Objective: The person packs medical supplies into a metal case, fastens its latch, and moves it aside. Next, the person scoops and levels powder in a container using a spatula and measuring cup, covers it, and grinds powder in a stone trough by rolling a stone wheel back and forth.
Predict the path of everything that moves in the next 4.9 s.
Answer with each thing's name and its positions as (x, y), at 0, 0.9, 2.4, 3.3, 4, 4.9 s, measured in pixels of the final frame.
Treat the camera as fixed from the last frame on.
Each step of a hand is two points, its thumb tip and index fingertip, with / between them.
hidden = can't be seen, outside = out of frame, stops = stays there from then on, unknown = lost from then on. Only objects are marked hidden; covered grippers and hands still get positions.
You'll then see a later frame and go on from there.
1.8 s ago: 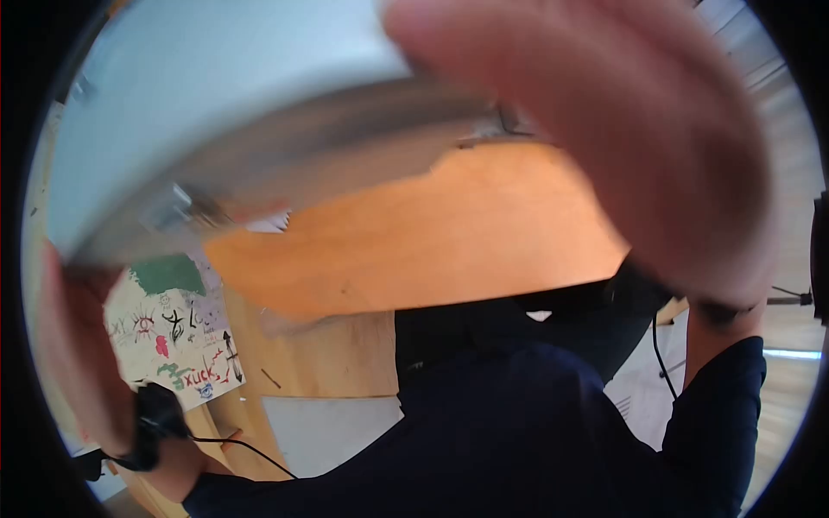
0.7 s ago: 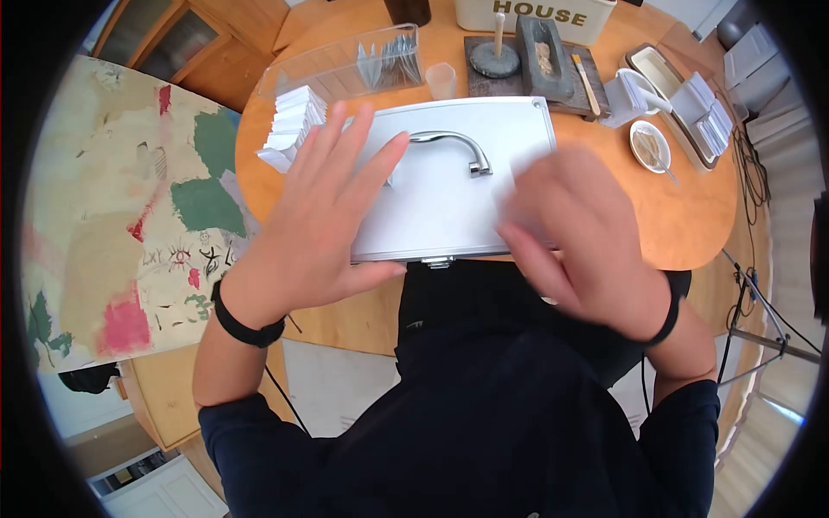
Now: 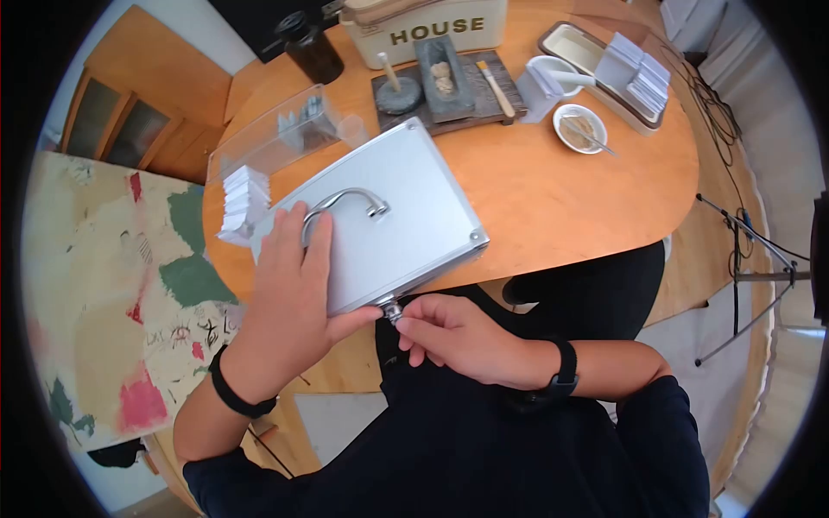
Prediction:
silver metal first-aid case: (373, 223) (371, 221) (327, 214) (336, 208) (336, 199) (331, 189)
gray compartment tray of supplies: hidden hidden (374, 254) (374, 254) (373, 249) (389, 223)
left hand: (348, 315)/(320, 216) (366, 320)/(320, 219) (215, 240)/(233, 211) (228, 221)/(241, 206) (238, 238)/(261, 214) (236, 231)/(262, 205)
right hand: (398, 327)/(400, 334) (419, 334)/(405, 327) (401, 161)/(428, 86) (443, 222)/(440, 172) (450, 191)/(455, 177) (464, 155)/(487, 157)

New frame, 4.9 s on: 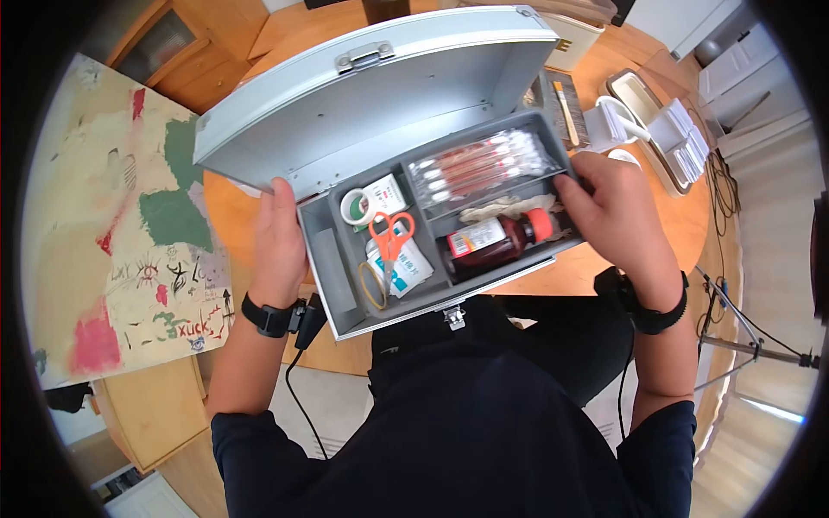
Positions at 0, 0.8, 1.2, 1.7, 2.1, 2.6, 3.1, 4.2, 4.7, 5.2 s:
silver metal first-aid case: (395, 162) (377, 176) (374, 179) (372, 178) (378, 175) (376, 177) (381, 173) (389, 170) (373, 182) (356, 180)
gray compartment tray of supplies: (449, 218) (619, 272) (614, 256) (614, 257) (614, 257) (614, 257) (614, 257) (614, 257) (614, 257) (625, 242)
white bowl of powder with spoon: (623, 158) (623, 158) (623, 158) (623, 158) (624, 169) (635, 163) (647, 167) (516, 49) (539, 56) (539, 56)
left hand: (270, 178)/(303, 156) (257, 181)/(287, 169) (254, 180)/(273, 164) (248, 183)/(274, 168) (253, 187)/(281, 172) (249, 189)/(281, 171) (259, 190)/(289, 171) (265, 189)/(302, 173) (251, 191)/(276, 181) (241, 184)/(270, 176)
right hand: (565, 180)/(580, 189) (678, 283)/(676, 288) (664, 269)/(664, 276) (664, 208)/(676, 198) (612, 191)/(637, 169) (621, 183)/(647, 158) (635, 188)/(655, 159) (509, 75)/(535, 43) (674, 190)/(690, 167) (655, 288)/(663, 281)

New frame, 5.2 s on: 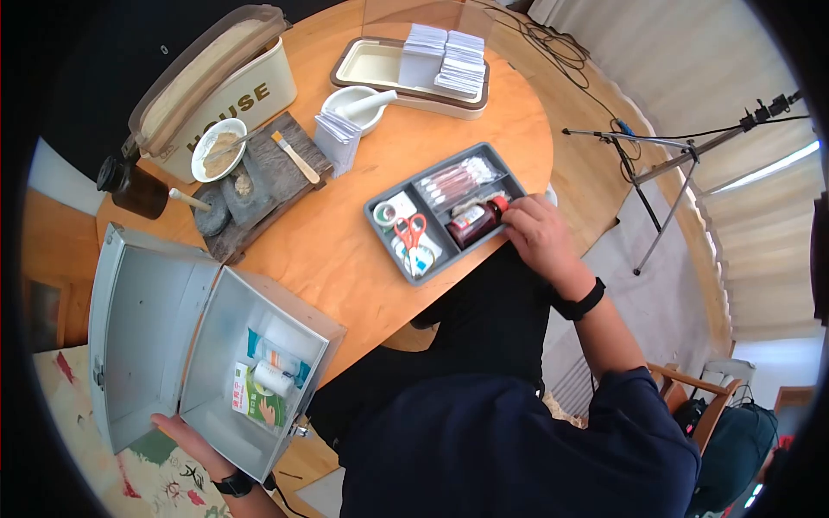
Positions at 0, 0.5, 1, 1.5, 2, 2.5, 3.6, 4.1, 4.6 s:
silver metal first-aid case: (207, 350) (209, 347) (209, 347) (204, 361) (203, 380) (201, 382) (198, 403) (199, 420) (203, 392)
gray compartment tray of supplies: (446, 212) (432, 192) stops
white bandage roll: (272, 378) (272, 378) (272, 378) (272, 378) (251, 374) (222, 368) hidden hidden (297, 278)
teal and white packet: (280, 356) (280, 356) (280, 356) (280, 356) (244, 341) (249, 356) (300, 280) stops
green adhesive bandage packet: (258, 398) (258, 398) (258, 398) (258, 398) (258, 398) (258, 398) (258, 398) (287, 440) hidden
clear printed plastic packet: hidden hidden hidden hidden (271, 427) (271, 427) (271, 427) (304, 447) (244, 315)
white gauze pack: (293, 337) (293, 337) (293, 337) (293, 337) (286, 371) (280, 419) (377, 267) stops
left hand: (148, 418)/(162, 391) (157, 405)/(169, 376) (163, 414)/(176, 376) (155, 431)/(170, 377) (172, 458)/(170, 405) (171, 452)/(177, 406) (177, 478)/(176, 426) (205, 483)/(198, 427) (177, 463)/(179, 418)
right hand: (509, 230)/(510, 220) (436, 262)/(420, 241) (287, 330)/(261, 299) (280, 332)/(257, 295) (283, 378)/(240, 326) (243, 420)/(215, 361) (247, 426)/(216, 394) (292, 440)/(269, 433) (257, 346)/(238, 301)

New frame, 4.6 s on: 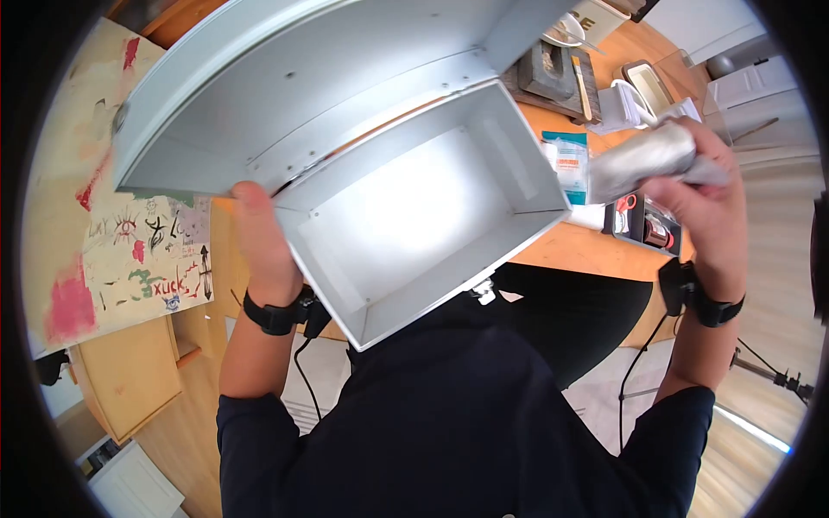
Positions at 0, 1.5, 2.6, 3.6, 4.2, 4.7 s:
silver metal first-aid case: (376, 149) (356, 173) (293, 150) (350, 172) (329, 140) (469, 229)
clear printed plastic packet: (644, 161) (597, 173) stops
left hand: (239, 186)/(288, 148) (225, 229)/(278, 179) (171, 223)/(235, 163) (231, 216)/(301, 177) (212, 212)/(265, 167) (173, 257)/(205, 207)
right hand: (641, 187)/(641, 148) (525, 233)/(518, 187) (547, 182)/(451, 157) (497, 411)/(599, 362) (526, 259)/(566, 169) (562, 211)/(595, 155)

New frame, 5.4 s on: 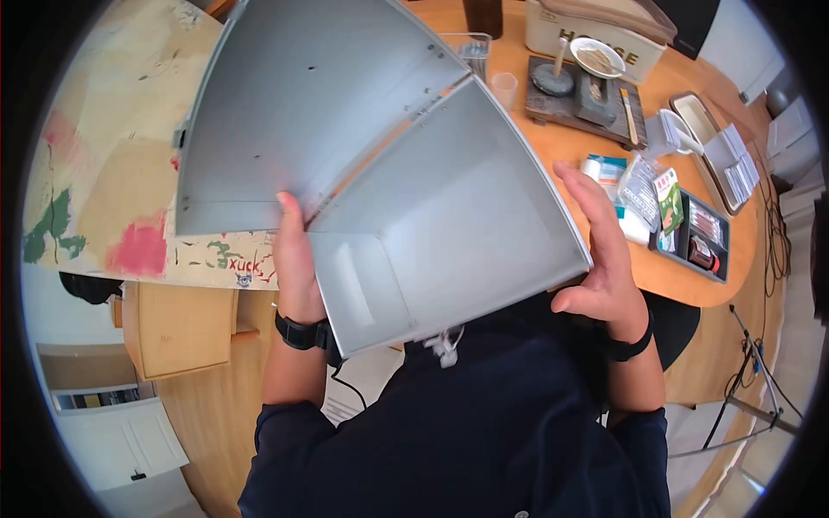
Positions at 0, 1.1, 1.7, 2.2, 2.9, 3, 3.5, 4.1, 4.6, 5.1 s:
silver metal first-aid case: (382, 175) (236, 255) (307, 225) (269, 235) (456, 205) (465, 171) (469, 130) hidden hidden (425, 140)
left hand: (285, 192)/(333, 185) (186, 305)/(199, 293) (258, 257)/(273, 253) (201, 273)/(217, 261) (377, 324)/(382, 318) (383, 274)/(388, 267) (379, 188)/(390, 181) unknown
right hand: (543, 309)/(565, 179) (420, 286)/(381, 263) (370, 289)/(374, 247) (389, 302)/(380, 254) (622, 225)/(589, 207) (605, 237)/(591, 208) (561, 221)/(574, 195) (640, 233)/(650, 222) (683, 214)/(681, 191) (611, 195)/(609, 157)

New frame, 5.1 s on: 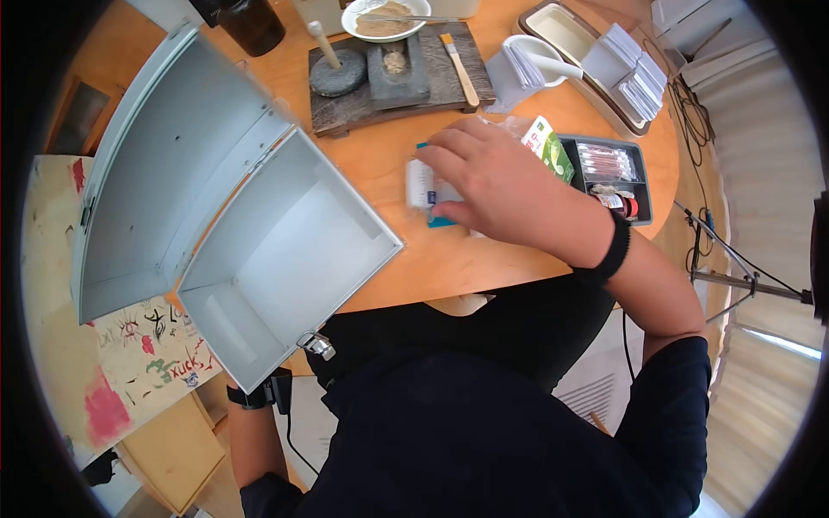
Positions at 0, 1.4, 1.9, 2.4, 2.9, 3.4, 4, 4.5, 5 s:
silver metal first-aid case: (233, 220) (250, 216) (245, 214) (259, 218) (265, 222) (250, 215) (261, 221) stops
white bandage roll: (420, 184) (262, 306) stops
teal and white packet: (440, 201) (440, 201) (445, 187) (443, 125) (282, 280) stops
clear printed plastic packet: (512, 128) (512, 128) (512, 128) (512, 128) (512, 128) (493, 174) (467, 106) (289, 258) (289, 258)
white gauze pack: (497, 213) (497, 213) (497, 213) (497, 213) (497, 213) (497, 213) (497, 213) (497, 213) (490, 194)
left hand: (211, 306)/(236, 278) (203, 319)/(223, 289) (205, 302)/(233, 279) (206, 313)/(225, 289) (201, 313)/(220, 289) (210, 307)/(236, 280) (212, 312)/(216, 288) stops
right hand: (452, 205)/(430, 158) (389, 171)/(397, 102) (450, 170)/(441, 139) (442, 113)/(456, 67) (487, 135)/(481, 106) (514, 191)/(493, 129) (475, 101)/(464, 72) (336, 224)/(334, 195) (501, 236)/(451, 154)

